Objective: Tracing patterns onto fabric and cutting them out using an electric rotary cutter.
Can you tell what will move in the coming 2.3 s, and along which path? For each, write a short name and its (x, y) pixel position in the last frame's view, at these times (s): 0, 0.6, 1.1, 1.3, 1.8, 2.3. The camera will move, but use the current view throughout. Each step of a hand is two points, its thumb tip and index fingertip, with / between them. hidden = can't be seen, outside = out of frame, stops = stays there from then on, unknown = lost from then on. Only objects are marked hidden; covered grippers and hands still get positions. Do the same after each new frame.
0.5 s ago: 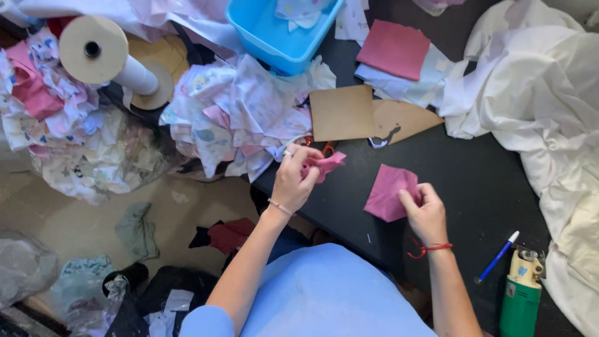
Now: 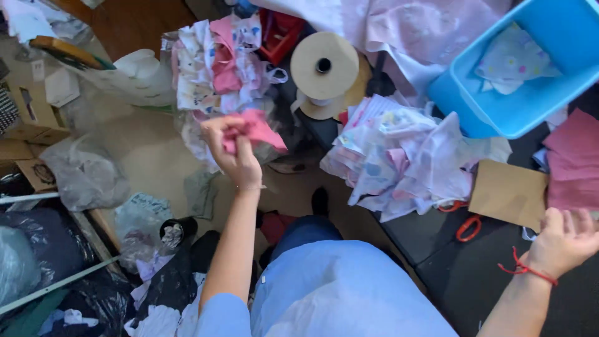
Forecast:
pink fabric scrap: (253, 133) (187, 73) hidden hidden hidden hidden
pink cut fabric piece: (575, 190) (580, 155) (580, 155) (580, 155) (580, 155) hidden
left hand: (242, 135)/(244, 127) (237, 180)/(228, 165) outside/(239, 328) outside outside outside
right hand: (555, 211)/(578, 215) (493, 178)/(518, 163) (417, 230)/(419, 218) (360, 271)/(357, 262) outside outside

